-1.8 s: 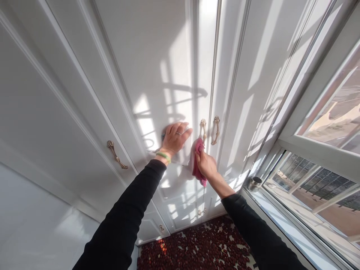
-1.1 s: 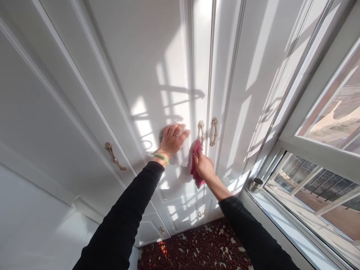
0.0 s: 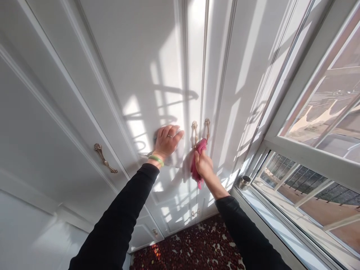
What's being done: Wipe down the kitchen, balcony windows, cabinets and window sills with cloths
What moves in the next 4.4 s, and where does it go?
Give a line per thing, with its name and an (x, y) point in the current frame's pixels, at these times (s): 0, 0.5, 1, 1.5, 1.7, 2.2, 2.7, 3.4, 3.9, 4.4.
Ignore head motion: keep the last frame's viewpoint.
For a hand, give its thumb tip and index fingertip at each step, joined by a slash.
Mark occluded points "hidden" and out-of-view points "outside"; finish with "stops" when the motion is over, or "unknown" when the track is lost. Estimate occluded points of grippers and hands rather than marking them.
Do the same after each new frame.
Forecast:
pink cloth: (196, 163) (198, 161) (214, 161) (211, 146) (216, 150) (212, 155) (175, 194) (126, 202) outside hidden
grey-beige cloth: (157, 138) (158, 139) (174, 152) (175, 153) (175, 152) (176, 157) (165, 238) outside outside hidden
left hand: (177, 135)/(182, 132) (177, 135)/(183, 133) (176, 135)/(181, 132) (175, 135)/(179, 132) (175, 135)/(180, 132) (178, 138)/(183, 134) (146, 228)/(150, 216) outside outside unknown
right hand: (197, 148)/(198, 150) (198, 146)/(198, 147) (215, 145)/(209, 143) (211, 138)/(208, 138) (213, 139)/(211, 140) (211, 147)/(212, 148) (170, 180)/(170, 178) (119, 182)/(123, 182) outside unknown

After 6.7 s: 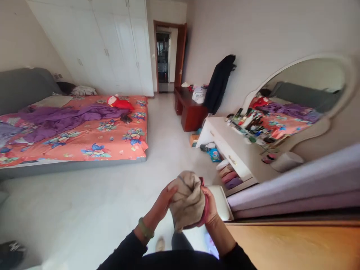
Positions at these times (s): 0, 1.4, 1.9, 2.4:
pink cloth: (205, 205) (177, 103) (171, 87) (165, 84)
grey-beige cloth: (186, 200) (171, 102) (167, 99) (170, 84)
left hand: (178, 184)/(181, 180) (171, 98)/(171, 102) (165, 97)/(166, 99) (164, 85)/(165, 85)

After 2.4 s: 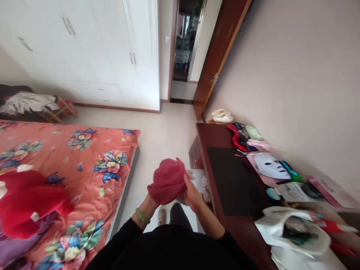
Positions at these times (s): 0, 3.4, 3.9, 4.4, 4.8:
pink cloth: (168, 181) (187, 55) (193, 54) (199, 57) (210, 55)
grey-beige cloth: (188, 176) (190, 55) hidden hidden hidden
right hand: (184, 173)/(175, 172) (189, 53)/(187, 56) (198, 55)/(195, 57) (201, 55)/(200, 57) (212, 55)/(212, 57)

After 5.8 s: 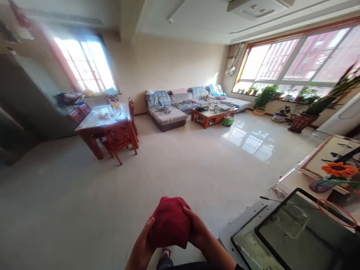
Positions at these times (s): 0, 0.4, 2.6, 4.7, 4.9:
pink cloth: (170, 222) (201, 169) (273, 106) (271, 89) (268, 88)
left hand: (155, 218)/(159, 211) (194, 160)/(198, 163) (271, 106)/(270, 109) (269, 88)/(269, 90) (267, 87)/(266, 89)
right hand: (182, 206)/(174, 210) (212, 162)/(203, 162) (278, 101)/(273, 104) (273, 87)/(271, 90) (270, 86)/(268, 89)

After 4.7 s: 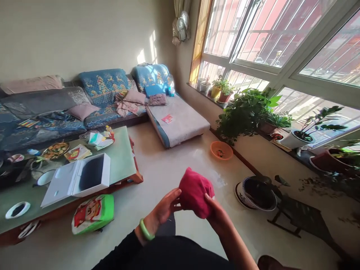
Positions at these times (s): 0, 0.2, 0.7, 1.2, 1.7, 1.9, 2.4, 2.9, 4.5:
pink cloth: (196, 192) (198, 158) (220, 117) (218, 97) (224, 86) (227, 86) (229, 81) (212, 75) (197, 77)
left hand: (182, 191)/(187, 192) (192, 154)/(193, 156) (219, 110)/(218, 113) (214, 96)/(213, 100) (222, 83)/(227, 86) (222, 82)/(225, 85) (225, 80)/(226, 83) (210, 72)/(211, 75) (196, 75)/(198, 78)
right hand: (204, 193)/(196, 191) (205, 157)/(202, 159) (225, 117)/(221, 121) (221, 92)/(218, 97) (225, 83)/(223, 88) (228, 82)/(227, 87) (234, 76)/(230, 81) (214, 74)/(212, 78) unknown

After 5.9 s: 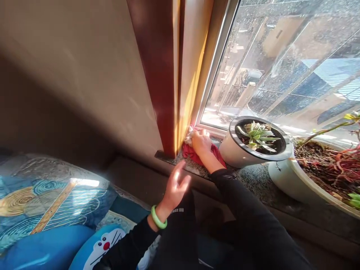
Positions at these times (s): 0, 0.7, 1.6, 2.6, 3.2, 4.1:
pink cloth: (198, 154) (193, 156) (200, 166) (203, 165) (204, 164) (175, 172)
grey-beige cloth: (190, 139) (189, 142) (190, 140) (192, 136) (184, 154) (174, 159)
left hand: (187, 176)/(185, 162) (187, 173)/(186, 162) (188, 169)/(188, 155) (196, 165)/(191, 153) (178, 172)/(185, 163) (163, 163)/(166, 154)
right hand: (194, 138)/(192, 135) (194, 143)/(192, 137) (193, 143)/(191, 137) (194, 144)/(190, 137) (185, 160)/(183, 153) (175, 164)/(176, 157)

